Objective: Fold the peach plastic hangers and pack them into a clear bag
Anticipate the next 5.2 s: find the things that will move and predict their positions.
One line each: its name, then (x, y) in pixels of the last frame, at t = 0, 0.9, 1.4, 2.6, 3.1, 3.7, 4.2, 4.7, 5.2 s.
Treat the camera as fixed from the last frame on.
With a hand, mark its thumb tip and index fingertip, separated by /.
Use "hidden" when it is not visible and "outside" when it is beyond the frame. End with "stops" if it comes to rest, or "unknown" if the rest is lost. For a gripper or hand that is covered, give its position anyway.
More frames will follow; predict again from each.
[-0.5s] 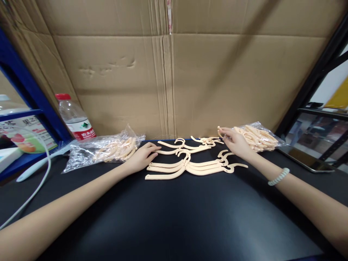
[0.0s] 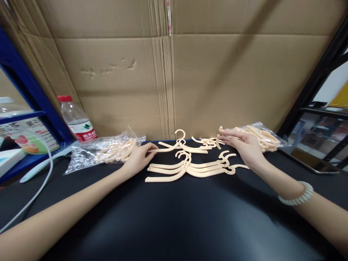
peach plastic hanger: (181, 146) (184, 144) (180, 144) (180, 143) (181, 142) (181, 143) (181, 143) (180, 140) (190, 154)
left hand: (158, 151)/(158, 151) (160, 154)/(153, 158) (159, 155)/(149, 157) (158, 154)/(149, 157) (157, 155)/(148, 156) (158, 155)/(149, 157) (158, 156)/(149, 158) (160, 156)/(151, 159) (166, 175)/(156, 175)
right hand: (225, 136)/(222, 133) (220, 143)/(221, 138) (222, 147)/(228, 146) (218, 147)/(220, 145) (221, 141)/(224, 146) (219, 147)/(223, 149) (215, 146)/(222, 147) (220, 142)/(223, 143) (240, 135)/(241, 136)

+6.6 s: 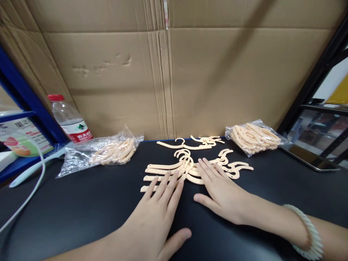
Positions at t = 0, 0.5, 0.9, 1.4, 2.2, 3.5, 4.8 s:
peach plastic hanger: (185, 175) (187, 169) stops
peach plastic hanger: (186, 170) (188, 165) stops
left hand: (189, 232)/(190, 184) (185, 213)/(185, 173) unknown
right hand: (193, 197)/(196, 165) (193, 188)/(196, 161) (193, 186)/(197, 160) (193, 184)/(196, 159) (196, 186)/(194, 189) (197, 198)/(201, 203) (203, 140)/(205, 138)

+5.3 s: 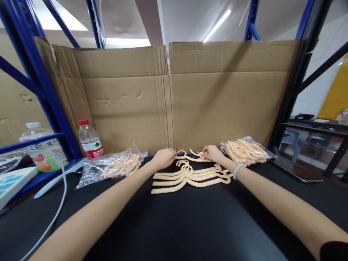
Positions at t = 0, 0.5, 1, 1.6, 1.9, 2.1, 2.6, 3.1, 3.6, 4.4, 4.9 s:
peach plastic hanger: (184, 157) (183, 147) (177, 169) (171, 170) (173, 170) (173, 171) (174, 173) (172, 167) (169, 161) (176, 169) (186, 183)
left hand: (177, 160)/(176, 156) (172, 154)/(172, 154) (165, 182)/(169, 177) (163, 181)/(166, 177) (163, 182)/(166, 179) (163, 181)/(166, 178) (163, 181)/(167, 178) (163, 181)/(168, 175) (164, 178)/(166, 174) (167, 185)/(168, 180) (170, 192)/(176, 191)
right hand: (201, 154)/(203, 153) (207, 139)/(208, 141) (211, 165)/(213, 165) (213, 165)/(214, 170) (212, 167)/(213, 171) (212, 167)/(214, 172) (210, 168)/(213, 171) (209, 167)/(213, 169) (211, 166)/(211, 167) (225, 169)/(227, 168) (232, 179)/(234, 180)

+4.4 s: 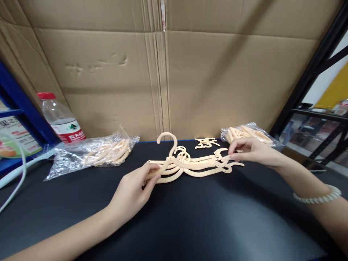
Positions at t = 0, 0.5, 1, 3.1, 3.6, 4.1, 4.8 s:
peach plastic hanger: (183, 170) (183, 170) (184, 169) (183, 162) stops
peach plastic hanger: (170, 159) (182, 174) (184, 175) (182, 166) stops
peach plastic hanger: (183, 165) (183, 165) (185, 165) (183, 158) stops
left hand: (159, 177)/(160, 171) (163, 185)/(169, 184) (175, 211)/(180, 179) (166, 194)/(176, 186) (164, 193)/(176, 187) stops
right hand: (230, 159)/(232, 158) (234, 169)/(236, 170) (203, 182)/(203, 157) unknown

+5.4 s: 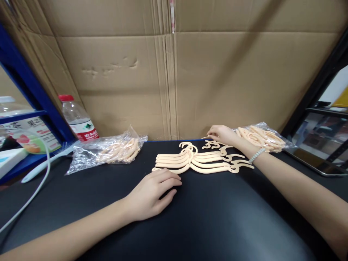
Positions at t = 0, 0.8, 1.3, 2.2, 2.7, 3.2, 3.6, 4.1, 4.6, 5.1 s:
peach plastic hanger: (190, 165) (190, 165) (189, 165) (204, 160) (210, 162) (210, 164) (210, 169) (210, 171) (211, 158) (202, 165)
small peach hanger extension piece: (210, 137) (155, 156) (143, 159) (150, 156) (153, 155) (157, 157) (156, 158) (150, 160) (144, 169) (135, 190)
left hand: (174, 191)/(184, 188) (163, 164)/(165, 159) (156, 160)/(157, 168) (163, 164)/(162, 169) (166, 166)/(166, 169) (167, 170)/(165, 172) (166, 173)/(163, 174) (168, 171)/(159, 173) (170, 171)/(166, 176) (180, 220)/(193, 204)
right hand: (210, 135)/(207, 137) (170, 156)/(173, 153) (192, 167)/(193, 167) (206, 163)/(204, 163) (211, 163)/(207, 163) (212, 166)/(209, 170) (211, 169)/(208, 173) (211, 173)/(207, 175) (211, 159)/(210, 158) (204, 164)/(205, 161)

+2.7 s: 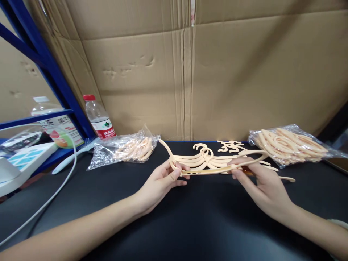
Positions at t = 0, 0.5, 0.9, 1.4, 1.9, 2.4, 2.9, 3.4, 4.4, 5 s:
peach plastic hanger: (232, 167) (234, 170) (234, 176) (234, 179) (235, 164) (223, 171) (217, 179) stops
small peach hanger extension piece: (171, 156) (175, 158) (174, 160) (168, 162) (162, 171) (154, 195) (154, 192) (157, 188) stops
small peach hanger extension piece: hidden hidden hidden hidden hidden hidden hidden hidden (235, 145) (208, 173)
left hand: (183, 169)/(183, 171) (185, 173)/(182, 176) (185, 177)/(180, 177) (186, 175)/(176, 176) (189, 176)/(184, 180) (201, 232)/(215, 215) (204, 236)/(210, 194) (198, 221)/(213, 195) (200, 220)/(214, 209) (206, 203)/(208, 185)
right hand: (235, 170)/(231, 169) (237, 173)/(234, 177) (237, 177)/(232, 181) (237, 181)/(232, 183) (236, 165)/(234, 164) (227, 170)/(227, 166) (221, 178)/(216, 172) (246, 148)/(243, 148) (237, 151)/(233, 156) (228, 171)/(229, 169)

